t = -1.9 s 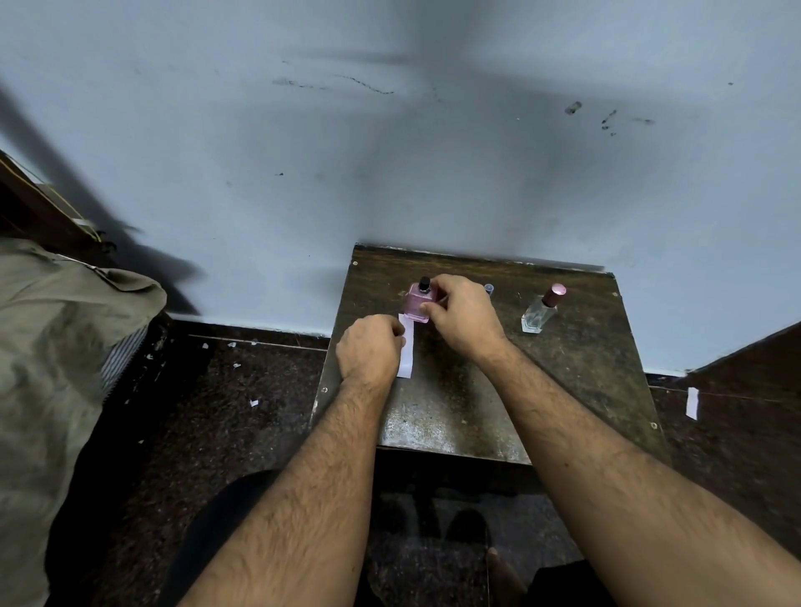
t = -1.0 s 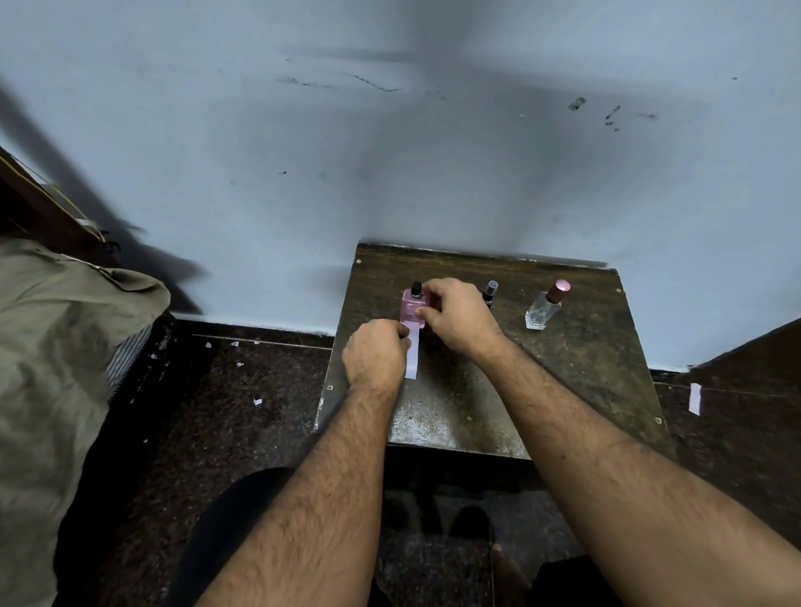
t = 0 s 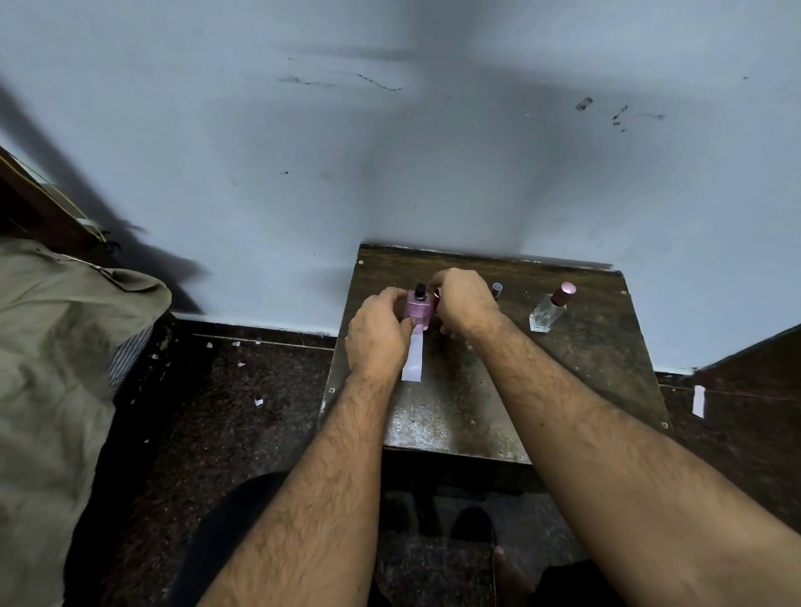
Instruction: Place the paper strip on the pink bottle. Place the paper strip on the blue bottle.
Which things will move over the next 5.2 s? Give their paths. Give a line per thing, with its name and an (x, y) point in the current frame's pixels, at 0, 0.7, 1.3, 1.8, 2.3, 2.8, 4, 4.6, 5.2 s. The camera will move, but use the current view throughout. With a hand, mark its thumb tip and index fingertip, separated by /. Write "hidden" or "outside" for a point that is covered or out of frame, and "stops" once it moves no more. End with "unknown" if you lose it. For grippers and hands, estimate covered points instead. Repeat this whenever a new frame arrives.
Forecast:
shiny pink bottle cap: (437, 293) (423, 271) (417, 290) stops
white paper strip: hidden hidden hidden hidden (363, 388) (363, 388) (363, 382) (367, 362) (374, 339)
white paper strip: hidden hidden hidden hidden hidden hidden (354, 419) (360, 399) (364, 390)
left hand: (413, 317)/(406, 290) (410, 307)/(409, 281) (409, 305)/(407, 281) (407, 309)/(400, 275) (349, 359)/(350, 355) (349, 409)/(352, 389) (365, 380)/(349, 394) (362, 381)/(349, 385) (363, 382)/(350, 384)
right hand: (452, 302)/(434, 296) (430, 268)/(425, 257) (424, 291)/(414, 280) (433, 297)/(419, 255) (399, 364)/(399, 363) (371, 414)/(368, 393) (365, 382)/(371, 398) (389, 342)/(379, 349) (387, 323)/(384, 330)

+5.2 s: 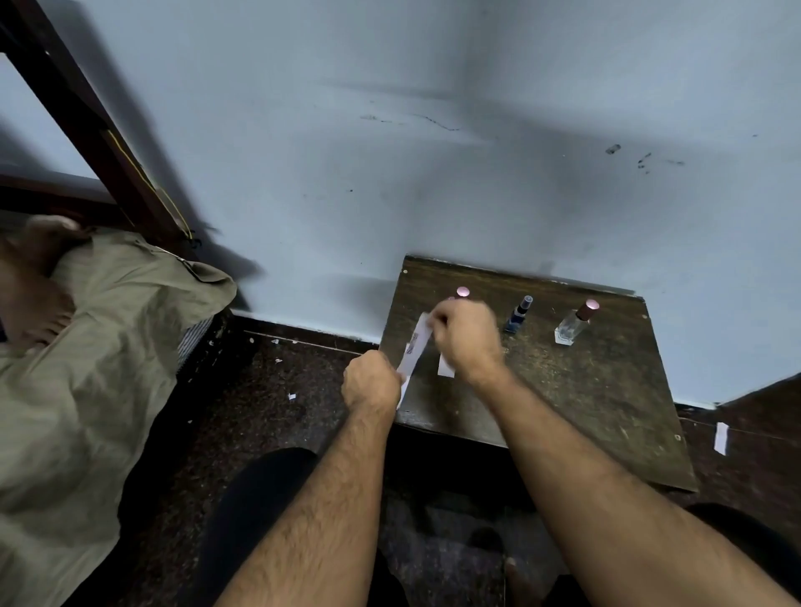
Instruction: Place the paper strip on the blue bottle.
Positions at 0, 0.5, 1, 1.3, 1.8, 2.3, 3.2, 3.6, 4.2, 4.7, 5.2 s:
white paper strip: (419, 334) (411, 360) (417, 363) (414, 373) (431, 330) (442, 333) (491, 363) (491, 366) (486, 364) (508, 362) (502, 383)
white paper strip: (405, 378) (403, 388) (406, 407) (404, 411) (410, 384) stops
small blue spray bottle: (517, 319) (517, 319) (517, 319) (517, 319) (517, 319) (517, 319) (517, 319) (517, 319) (522, 321) (525, 359) (543, 370)
small clear plastic cap: (527, 302) (527, 302) (527, 302) (527, 302) (527, 302) (527, 302) (527, 302) (527, 302) (523, 301) (518, 343) (527, 357)
left hand: (403, 373)/(392, 374) (405, 361)/(389, 366) (411, 379)/(401, 389) (406, 383)/(403, 393) (407, 365)/(402, 379) (437, 328)/(439, 340) (485, 338)/(489, 346) (482, 340)/(488, 348) (481, 335)/(475, 329) (509, 330)/(502, 331) (520, 335)/(515, 350)
right hand: (432, 321)/(428, 327) (426, 341)/(425, 346) (426, 348)/(424, 354) (426, 358)/(421, 363) (446, 318)/(442, 324) (459, 348)/(453, 348) (545, 379)/(529, 367) (517, 327)/(536, 303) (513, 326)/(513, 316) (518, 370)/(510, 355) (526, 367)/(521, 363)

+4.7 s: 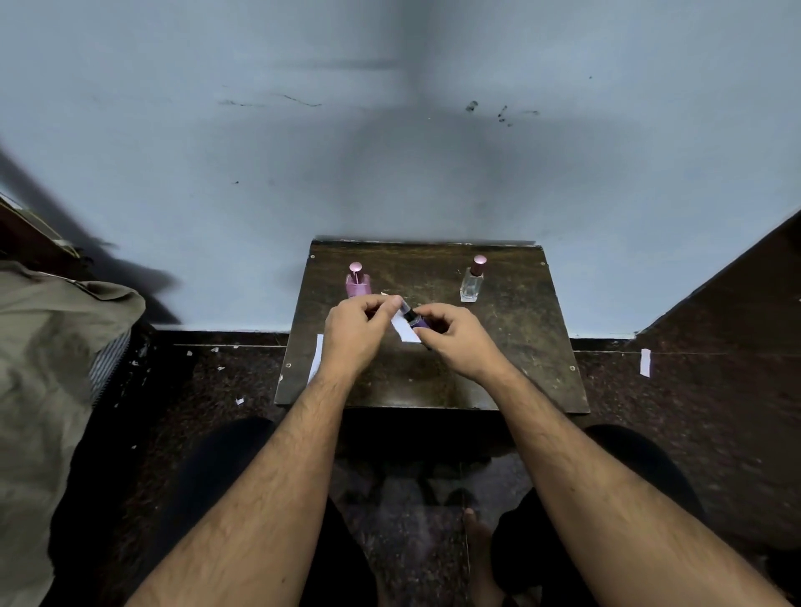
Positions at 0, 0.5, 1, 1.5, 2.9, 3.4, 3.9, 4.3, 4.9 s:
white paper strip: (403, 328) (397, 348) (379, 338) (415, 359) (405, 331) (395, 269) (369, 6) outside outside
small blue spray bottle: (419, 322) (431, 329) (448, 331) (470, 310) (459, 328) (497, 283) outside hidden hidden
small clear plastic cap: (404, 308) (408, 320) hidden hidden hidden (449, 351) stops
left hand: (396, 296)/(395, 299) (404, 300)/(405, 315) (385, 291)/(379, 320) (433, 326)/(422, 326) (390, 314)/(387, 296) (367, 233)/(368, 237) outside outside outside
right hand: (413, 333)/(405, 320) (414, 329)/(410, 326) (435, 331)/(436, 326) (457, 312)/(457, 310) (457, 306)/(455, 296) (505, 259)/(484, 214) outside unknown

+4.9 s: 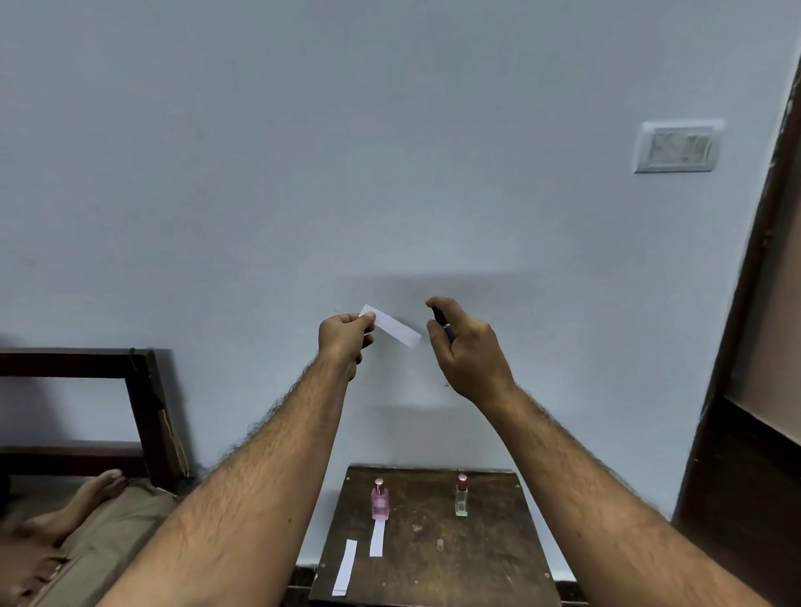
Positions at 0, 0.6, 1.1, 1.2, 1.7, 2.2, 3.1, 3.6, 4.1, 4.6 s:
white paper strip: (392, 325) (389, 330) (392, 332) (390, 332) (392, 340) (393, 334) (384, 362) (378, 396) (387, 472) (392, 514)
small blue spray bottle: (444, 325) (448, 333) (449, 332) (450, 335) (462, 335) (467, 333) (457, 365) (443, 394) (433, 446) (423, 483)
left hand: (370, 315)/(369, 320) (371, 319)/(369, 324) (373, 321)/(372, 326) (374, 323)/(373, 327) (373, 327)/(372, 333) (375, 322)/(373, 327) (367, 349)/(368, 354) (364, 384)/(364, 387) (372, 458)/(372, 462) (383, 498)/(383, 502)
right hand: (435, 321)/(429, 302) (442, 331)/(438, 319) (442, 331)/(438, 316) (442, 333)/(438, 321) (458, 336)/(452, 311) (462, 336)/(458, 308) (446, 367)/(451, 360) (433, 394)/(437, 387) (427, 444)/(432, 438) (421, 484)/(422, 480)

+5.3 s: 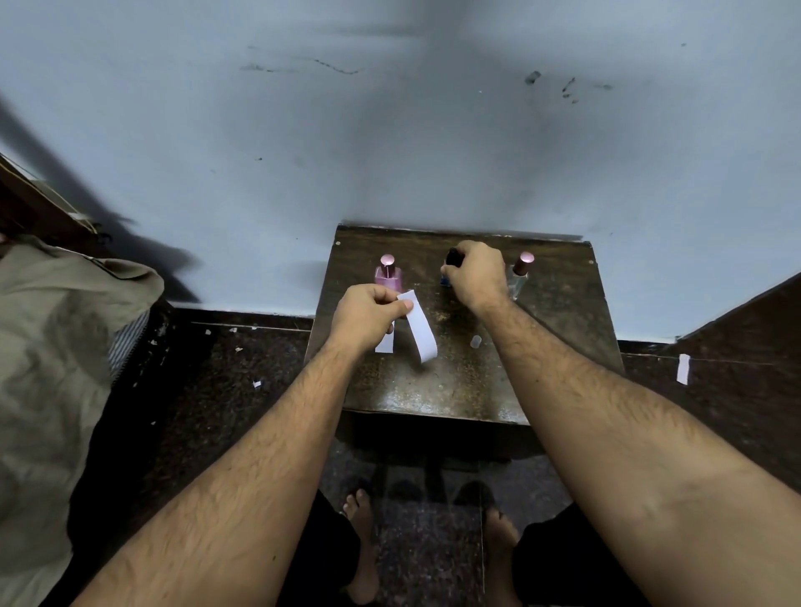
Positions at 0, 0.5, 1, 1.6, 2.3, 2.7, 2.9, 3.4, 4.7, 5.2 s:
white paper strip: (421, 327) (411, 326) (420, 314) (472, 309) (534, 180) (562, 171) (579, 177) (666, 129) hidden hidden
small blue spray bottle: (451, 265) (450, 273) (459, 285) stops
left hand: (408, 302)/(405, 307) (399, 305)/(398, 309) (405, 293)/(403, 304) (444, 262)/(446, 272) (501, 142)/(502, 158) (526, 138)/(525, 173) (533, 85)/(524, 129) (392, 43)/(365, 64) (423, 175)/(347, 73) (425, 149)/(347, 39)
right hand: (444, 268)/(452, 258) (457, 263)/(465, 244) (459, 261)/(454, 259) (487, 264)/(502, 257) (581, 164)/(597, 144) (631, 126)/(623, 131) (646, 122)/(683, 109) (782, 85)/outside unknown

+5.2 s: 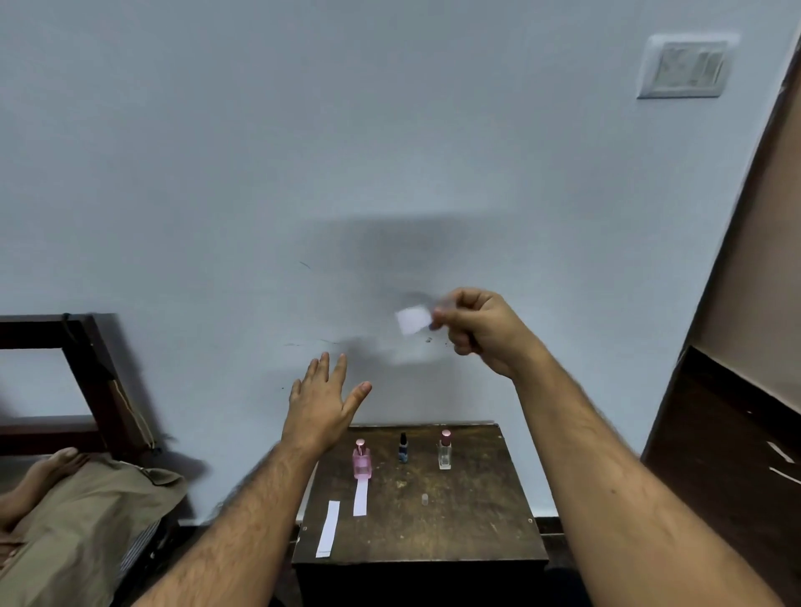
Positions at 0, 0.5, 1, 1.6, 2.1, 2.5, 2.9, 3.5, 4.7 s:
white paper strip: (418, 318) (437, 361) (438, 355) (425, 360) (418, 367) (417, 377) (433, 383) (418, 391) (400, 462)
left hand: (364, 382)/(340, 351) (366, 381)/(341, 348) (365, 385)/(339, 352) (360, 390)/(334, 356) (366, 395)/(340, 361) (367, 401)/(342, 367) (368, 401)/(343, 367) (366, 421)/(344, 389) (396, 455)/(399, 457)
right hand: (438, 324)/(443, 328) (455, 337)/(452, 342) (457, 334)/(457, 339) (447, 349)/(451, 352) (432, 359)/(434, 363) (438, 364)/(441, 366) (446, 364)/(449, 367) (437, 378)/(440, 383) (404, 447)/(404, 444)

